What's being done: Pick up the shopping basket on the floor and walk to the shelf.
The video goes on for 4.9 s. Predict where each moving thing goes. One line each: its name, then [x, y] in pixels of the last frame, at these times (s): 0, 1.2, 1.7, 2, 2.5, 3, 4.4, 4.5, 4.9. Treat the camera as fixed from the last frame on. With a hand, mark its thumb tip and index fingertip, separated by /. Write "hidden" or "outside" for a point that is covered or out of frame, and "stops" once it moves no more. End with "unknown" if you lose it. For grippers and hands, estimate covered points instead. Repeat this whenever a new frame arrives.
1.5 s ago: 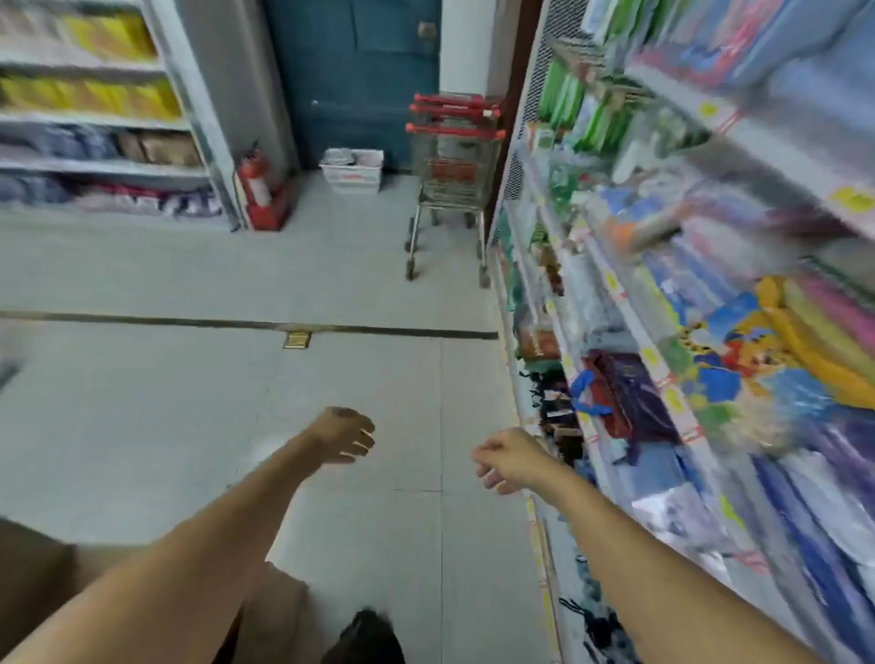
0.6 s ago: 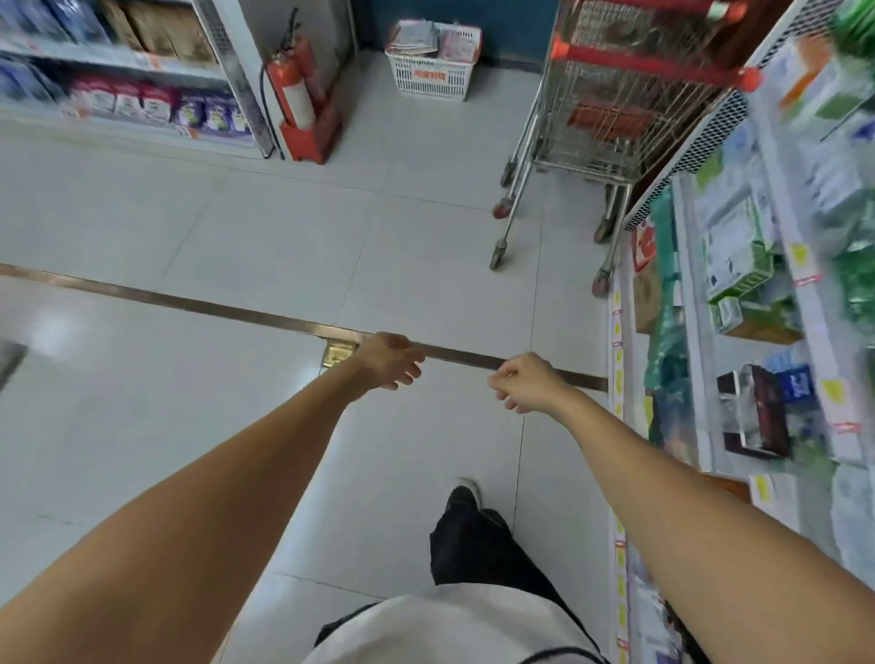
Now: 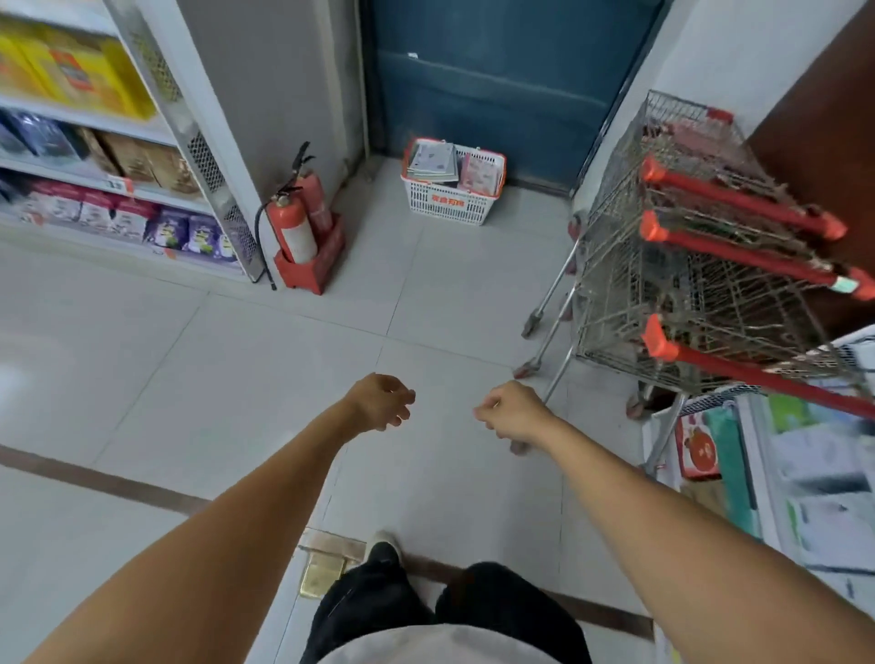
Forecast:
white shopping basket with orange handles: [453, 182] [453, 182] [454, 182] [456, 193] [458, 177] [472, 184] outside outside outside
pink dessert-pattern notebook: [479, 173] [479, 173] [479, 173] [478, 171] [489, 160] [500, 178] outside outside outside
white notebook with purple witch cartoons: [433, 159] [433, 159] [433, 159] [430, 164] [439, 145] [478, 141] outside outside outside
white notebook with flying birds: hidden [446, 183] [446, 183] [447, 196] [451, 171] [461, 169] outside outside outside
left hand: [411, 395]/[411, 406] [440, 99]/[440, 101] [419, 153]/[407, 161] unknown
right hand: [476, 412]/[490, 425] [486, 112]/[488, 120] [491, 172]/[496, 182] [496, 173]/[497, 175] [513, 167]/[511, 171] [508, 211]/[507, 204] outside outside outside

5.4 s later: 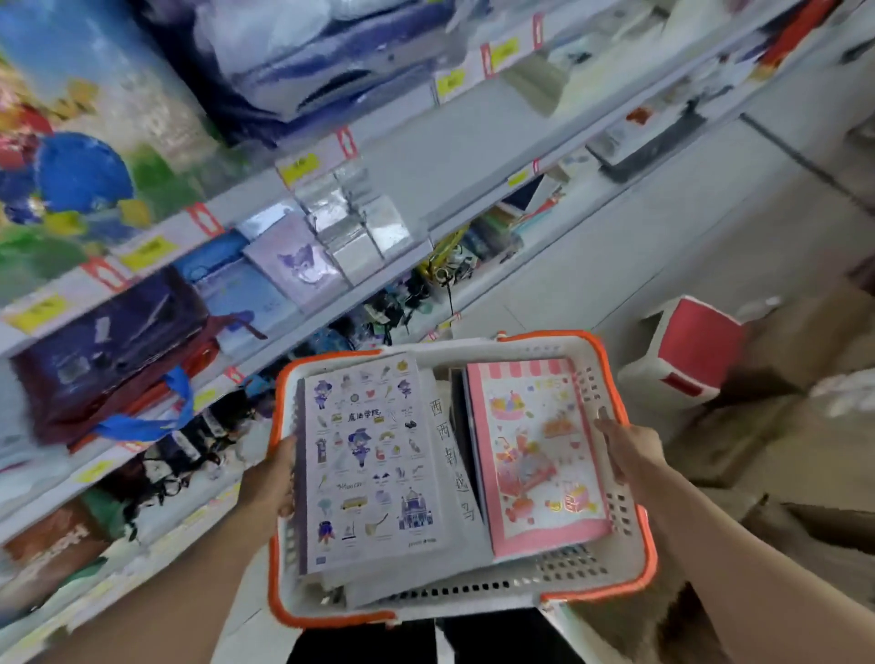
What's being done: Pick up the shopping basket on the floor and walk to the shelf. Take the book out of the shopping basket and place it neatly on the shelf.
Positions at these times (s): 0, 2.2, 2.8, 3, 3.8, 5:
white shopping basket with orange handles: [458, 478] [519, 354] [533, 347] stops
pink dessert-pattern notebook: [537, 456] [540, 306] [543, 309] [546, 309] [558, 312] [540, 382]
white notebook with purple witch cartoons: [369, 463] [501, 396] [491, 404] [491, 404] [491, 404] [481, 391]
white notebook with flying birds: [458, 513] [555, 348] [567, 358] stops
left hand: [301, 435]/[286, 474] [497, 396]/[494, 414] [545, 325]/[523, 329] [549, 326]/[528, 330] [563, 308]/[542, 315] [535, 382]/[518, 386]
right hand: [596, 426]/[599, 443] [549, 279]/[548, 281] [537, 315]/[500, 310] [535, 319]/[503, 310] [532, 288]/[529, 292] [504, 342]/[503, 337]

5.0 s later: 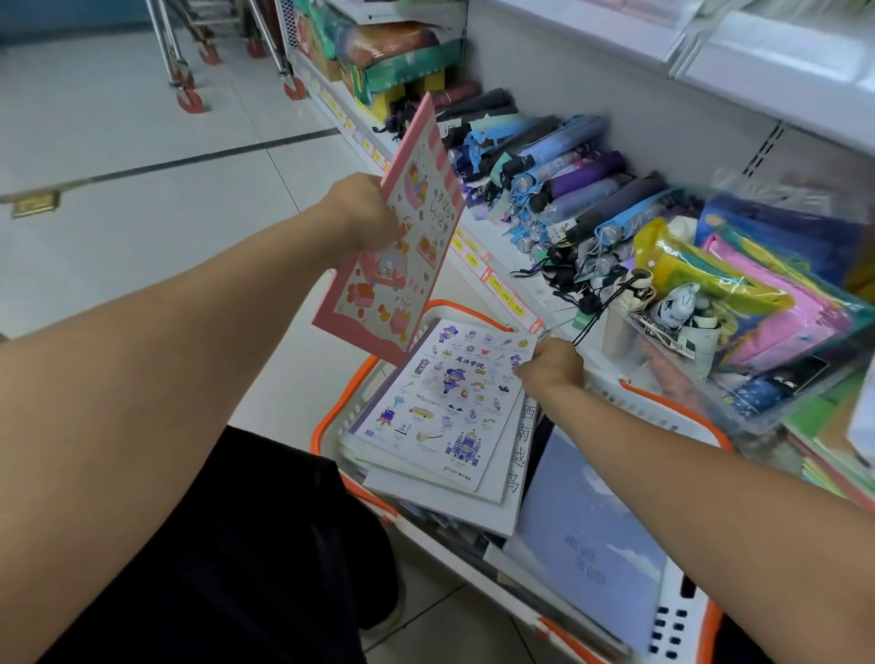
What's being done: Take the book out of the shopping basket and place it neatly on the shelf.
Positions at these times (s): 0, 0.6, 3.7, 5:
pink dessert-pattern notebook: [396, 240] [395, 250] outside outside
white notebook with purple witch cartoons: [444, 400] [450, 400] outside hidden
plain white-grey notebook: [431, 472] [431, 472] hidden [504, 348]
left hand: [399, 231]/[399, 211] [401, 238]/[398, 217] outside [469, 317]/[428, 306]
right hand: [516, 369]/[526, 370] [518, 360]/[528, 359] outside [551, 319]/[548, 310]

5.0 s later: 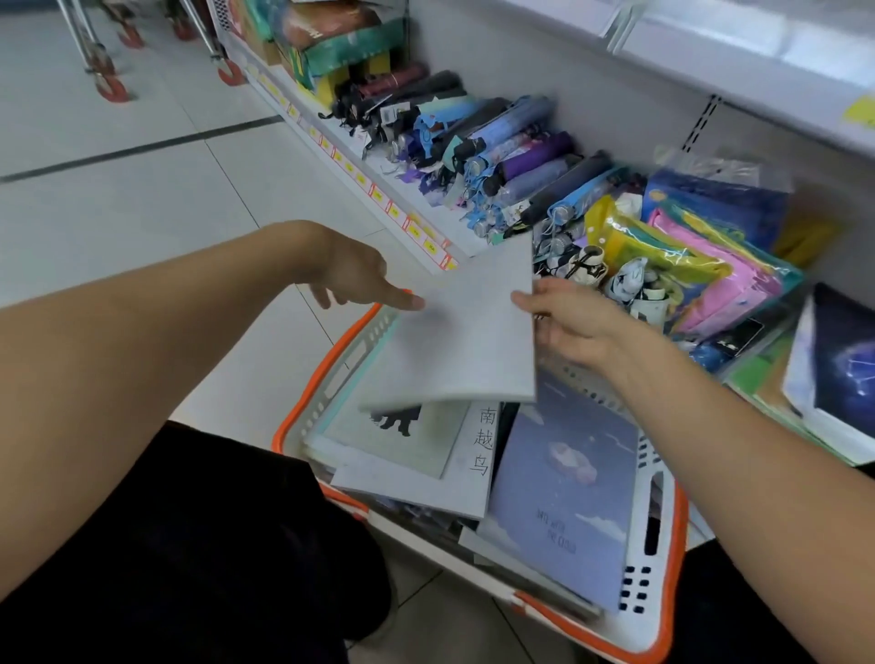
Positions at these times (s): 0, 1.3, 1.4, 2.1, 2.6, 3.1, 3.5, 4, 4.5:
plain white-grey notebook: [462, 333] [339, 260] [333, 245] [436, 123] [583, 76] [767, 7] outside outside outside
pale green notebook with dark figure: [399, 418] [449, 354] [512, 315] [651, 231] [672, 174] [823, 121] outside outside outside
left hand: [425, 304]/[383, 296] [331, 236]/[309, 224] [321, 214]/[301, 203] [390, 111]/[394, 131] [528, 76]/[529, 116] [693, 2]/outside outside [784, 27]/outside [793, 28]/[709, 0]
right hand: [507, 301]/[504, 292] [488, 315]/[488, 313] [536, 259]/[555, 259] [700, 188]/[675, 182] [744, 116]/[726, 84] [846, 51]/[839, 23] outside outside [848, 35]/outside

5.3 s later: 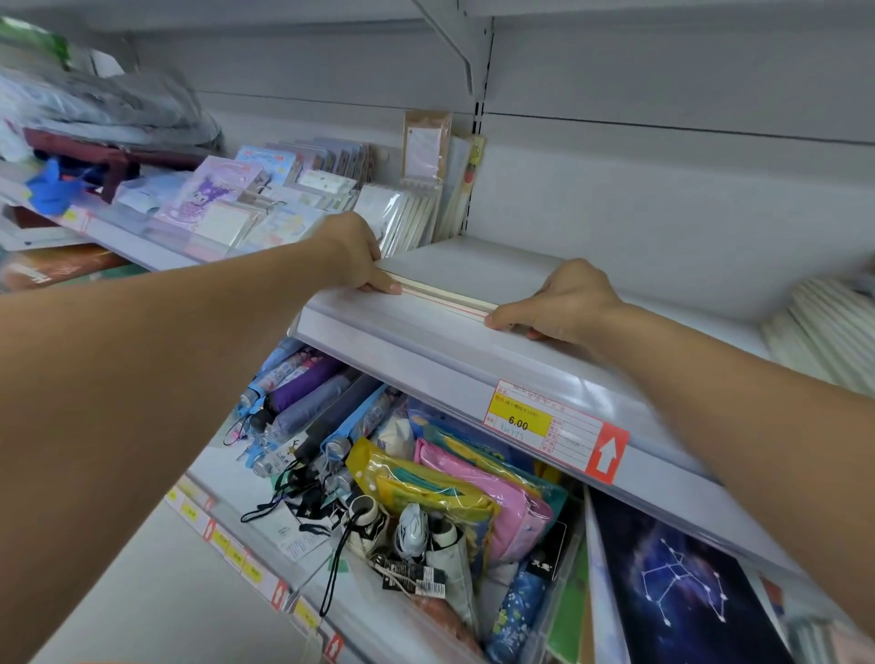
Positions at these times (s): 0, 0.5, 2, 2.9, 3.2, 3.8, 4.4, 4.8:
white notebook with flying birds: hidden hidden [325, 241] [446, 268] [468, 259] stops
left hand: [404, 289]/[376, 260] [397, 283]/[368, 253] [79, 320]/[128, 294] [276, 444]/[283, 439] outside outside outside outside
right hand: [484, 321]/[520, 328] [511, 324]/[526, 298] [356, 396]/[361, 328] [473, 273]/[495, 276] outside outside outside outside

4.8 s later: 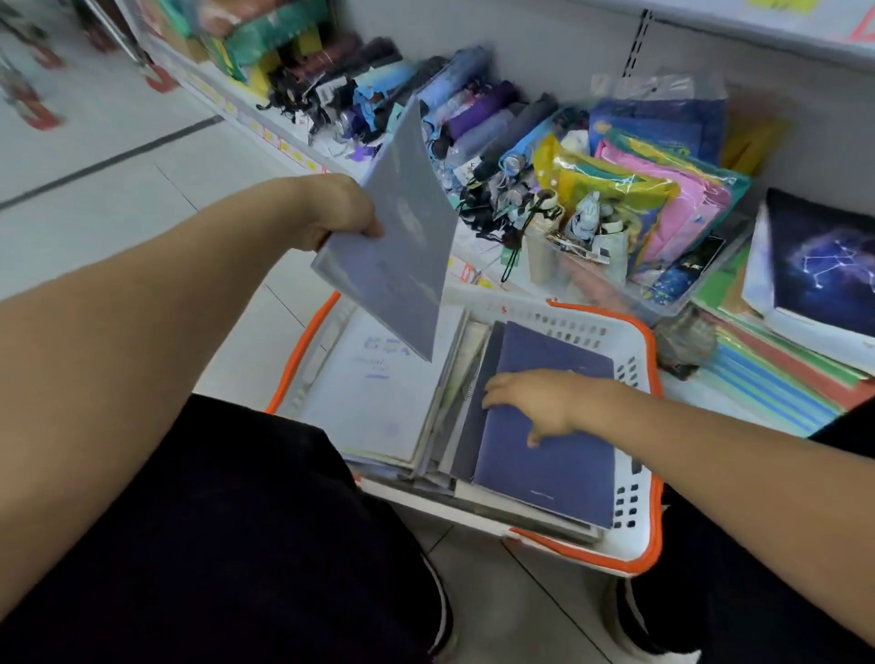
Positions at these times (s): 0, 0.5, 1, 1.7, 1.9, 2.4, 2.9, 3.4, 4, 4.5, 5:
lavender-blue cloud notebook: [396, 233] [427, 232] [514, 221] outside outside outside outside outside outside outside outside
navy notebook with flower motif: [550, 424] [557, 394] [614, 175] outside outside outside outside outside outside outside outside
left hand: [374, 232]/[370, 229] [418, 225]/[409, 219] [590, 74]/[602, 144] outside outside outside outside outside outside outside outside
right hand: [537, 443]/[490, 400] [543, 394]/[541, 375] [569, 156]/[562, 74] outside outside outside outside outside outside outside outside

